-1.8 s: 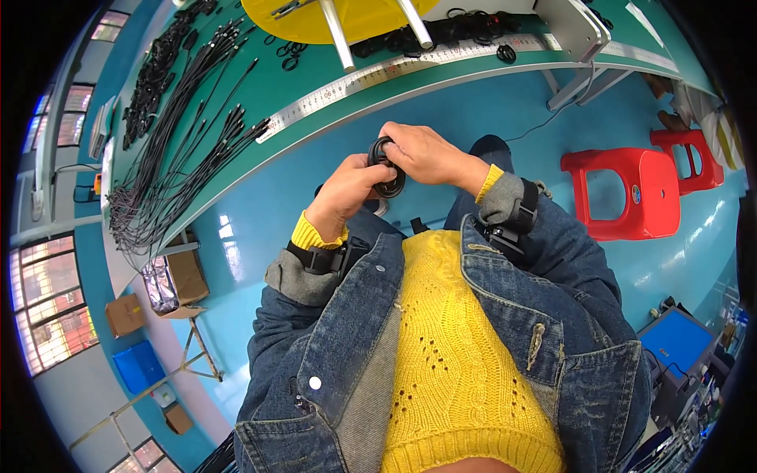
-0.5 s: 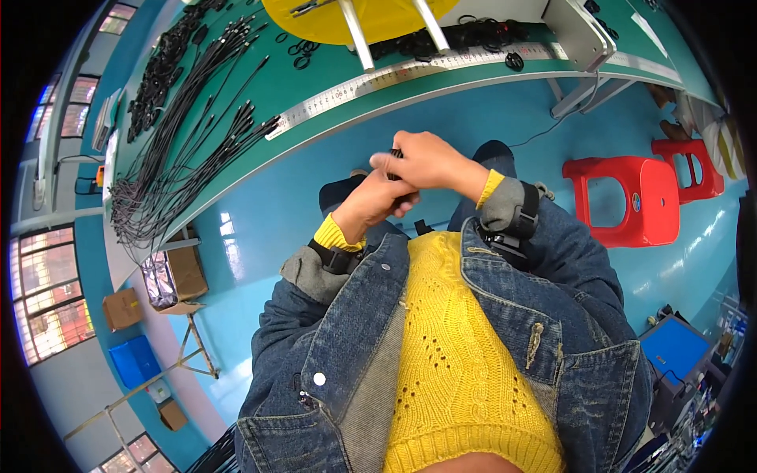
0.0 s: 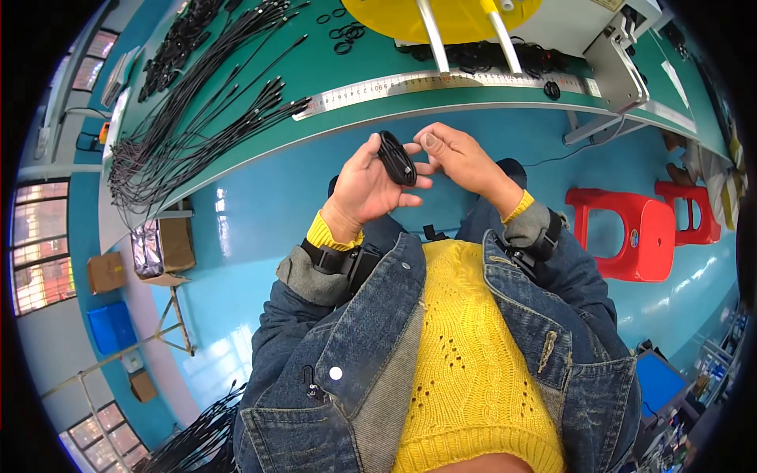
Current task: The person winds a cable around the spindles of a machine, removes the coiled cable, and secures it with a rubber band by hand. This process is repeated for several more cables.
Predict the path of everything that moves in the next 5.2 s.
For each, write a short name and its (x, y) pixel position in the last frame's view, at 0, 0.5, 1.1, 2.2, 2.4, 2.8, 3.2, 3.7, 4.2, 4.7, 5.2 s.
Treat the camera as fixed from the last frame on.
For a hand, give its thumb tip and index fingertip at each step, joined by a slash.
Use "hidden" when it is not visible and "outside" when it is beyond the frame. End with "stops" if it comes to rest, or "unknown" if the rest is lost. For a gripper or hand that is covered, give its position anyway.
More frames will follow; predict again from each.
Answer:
black cable: (396, 158) (341, 151) (298, 114) (212, 132) (198, 136) (118, 100) hidden hidden hidden hidden hidden
black cable: hidden hidden hidden hidden hidden hidden (169, 139) (71, 194) (265, 222) (539, 145) outside
left hand: (371, 131)/(423, 150) (325, 125)/(354, 143) (288, 122)/(305, 102) (218, 135)/(226, 122) (207, 133)/(211, 131) (125, 113)/(125, 109) (169, 138)/(167, 133) (81, 170)/(80, 162) (346, 212)/(346, 189) (500, 161)/(511, 142) outside
right hand: (425, 132)/(423, 151) (399, 148)/(400, 159) (382, 160)/(386, 166) (391, 196)/(397, 199) (393, 199)/(398, 201) (386, 200)/(393, 201) (379, 199)/(387, 202) (389, 201)/(390, 197) (376, 194)/(358, 201) (617, 137)/(634, 113) (598, 39)/(609, 31)

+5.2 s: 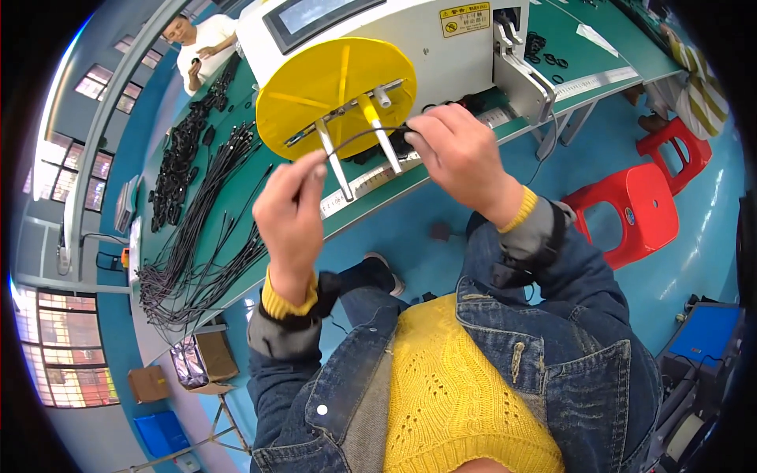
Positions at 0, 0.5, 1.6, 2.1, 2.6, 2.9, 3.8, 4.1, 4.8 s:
black cable: (331, 153) (319, 137) (357, 160) (384, 154) (394, 133) (398, 137) (346, 218) (373, 268) (424, 251)
left hand: (321, 173)/(320, 161) (313, 154)/(312, 145) (336, 191)/(326, 169) (374, 162)/(356, 132) (383, 146)/(344, 111) (380, 145)/(344, 108) (336, 238)/(313, 232) (376, 294)/(358, 291) (425, 220)/(441, 236)
right hand: (418, 140)/(417, 130) (409, 141)/(417, 140) (437, 215)/(441, 214) (385, 174)/(405, 165) (400, 159)/(414, 72) (394, 163)/(407, 76) (344, 221)/(363, 205) (371, 271)/(380, 257) (426, 235)/(429, 225)

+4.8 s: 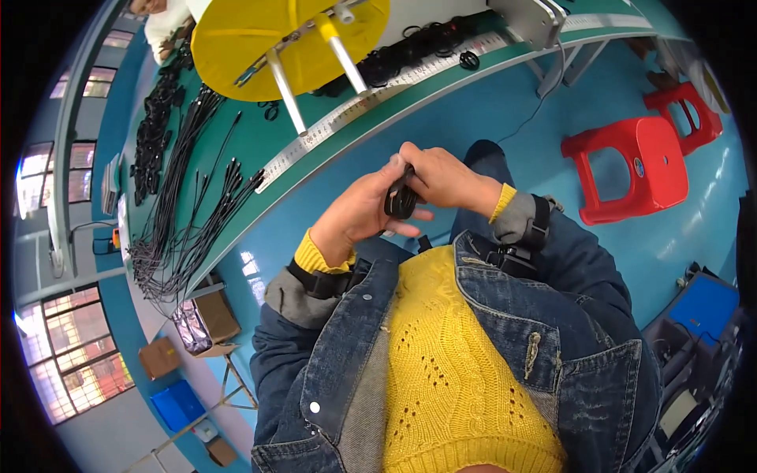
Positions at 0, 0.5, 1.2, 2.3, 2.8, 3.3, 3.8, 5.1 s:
black cable: (401, 196) (412, 200) (409, 201) (325, 145) (322, 113) (339, 107) (321, 119) (377, 183)
black rubber band: hidden hidden hidden (362, 105) (365, 92) (375, 92) (386, 81) (371, 161)
left hand: (399, 156)/(423, 177) (435, 195)/(433, 207) (434, 213)/(427, 220) (349, 135)/(357, 137) (352, 107)/(357, 112) (366, 101)/(370, 103) (350, 113)/(353, 110) (399, 202)/(401, 193)
right hand: (405, 175)/(408, 163) (414, 190)/(413, 175) (412, 196)/(407, 184) (369, 92)/(368, 100) (382, 83)/(383, 92) (380, 86)/(381, 91) (395, 66)/(396, 64) (386, 181)/(364, 158)

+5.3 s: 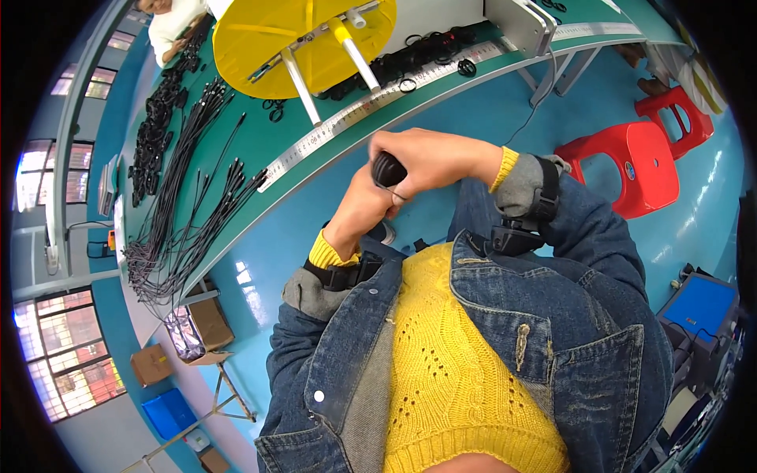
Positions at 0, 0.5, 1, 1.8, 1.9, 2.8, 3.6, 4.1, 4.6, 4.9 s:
black cable: (388, 170) (351, 188) (215, 229) hidden hidden hidden hidden hidden hidden hidden
black cable: hidden hidden hidden (137, 215) (138, 231) (163, 306) (302, 155) (302, 14) (291, 10) (279, 27)
left hand: (412, 195)/(408, 182) (372, 197)/(361, 182) (234, 234)/(230, 240) (139, 213)/(140, 209) (142, 232)/(140, 227) (164, 285)/(165, 287) (297, 199)/(301, 160) (290, 27)/(288, 22) (274, 28)/(280, 25) (265, 51)/(272, 47)
right hand: (392, 187)/(382, 168) (325, 199)/(341, 176) (334, 248)/(350, 248) (326, 216)/(333, 209) (300, 215)/(299, 199) (547, 144)/(534, 105) (396, 79)/(369, 51) (388, 3)/outside (384, 12)/(391, 13) (455, 110)/(460, 110)

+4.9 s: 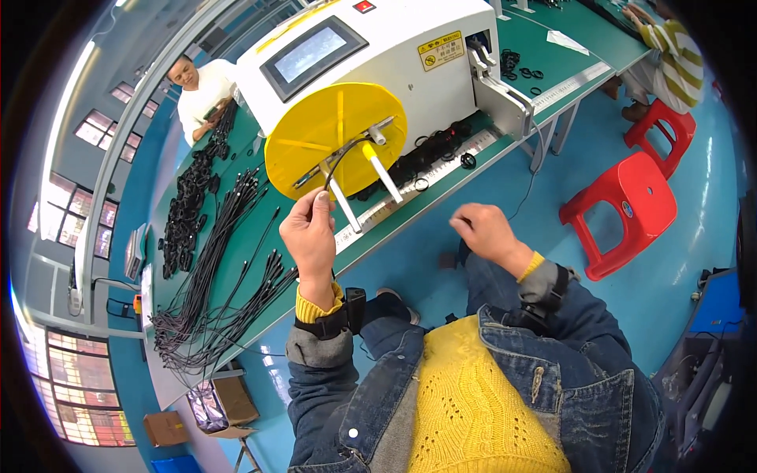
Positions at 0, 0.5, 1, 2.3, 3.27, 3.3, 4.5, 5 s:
black cable: (331, 173) (327, 186) (355, 192) (380, 172) (417, 242) (414, 242) (420, 303) (424, 301)
left hand: (325, 192)/(327, 187) (320, 205)/(317, 198) (332, 219)/(325, 202) (373, 182)/(345, 151) (422, 250)/(404, 237) (422, 255)/(404, 243) (433, 289)/(437, 305) (435, 295)/(441, 307)
right hand: (455, 220)/(459, 219) (468, 235)/(470, 235) (467, 240)/(468, 239) (388, 193)/(385, 127) (414, 231)/(412, 223) (415, 236)/(413, 228) (426, 287)/(423, 282) (427, 290)/(428, 290)

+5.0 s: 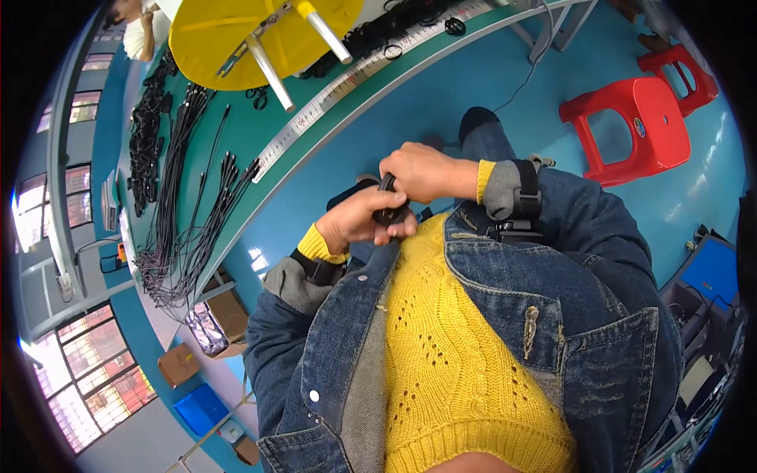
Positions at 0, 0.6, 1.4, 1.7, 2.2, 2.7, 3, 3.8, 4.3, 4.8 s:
black cable: (390, 201) (363, 167) (322, 173) (353, 177) (353, 183) (332, 211) (269, 268) hidden hidden hidden
black cable: (205, 177) (205, 177) (205, 177) (205, 177) (205, 177) (205, 177) (205, 177) (200, 239) (232, 174) (247, 197)
black rubber band: (393, 52) (393, 52) (370, 172) (383, 152) (377, 181) hidden hidden hidden hidden hidden
black rubber band: hidden hidden hidden hidden hidden hidden hidden hidden (228, 151) (236, 195)
left hand: (405, 194)/(415, 210) (394, 178)/(389, 182) (350, 167)/(351, 171) (379, 184)/(379, 187) (388, 187)/(372, 161) (364, 223)/(358, 219) (277, 279)/(274, 288) (173, 269)/(171, 273) (185, 216)/(184, 208) (178, 267)/(178, 255)
right hand: (396, 185)/(398, 185) (395, 82)/(391, 74) (366, 178)/(361, 183) (383, 167)/(366, 162) (362, 191)/(355, 173) (311, 228)/(332, 206) (334, 261)/(355, 255) (329, 260)/(341, 257) (342, 242)/(353, 236) (299, 227)/(284, 210)

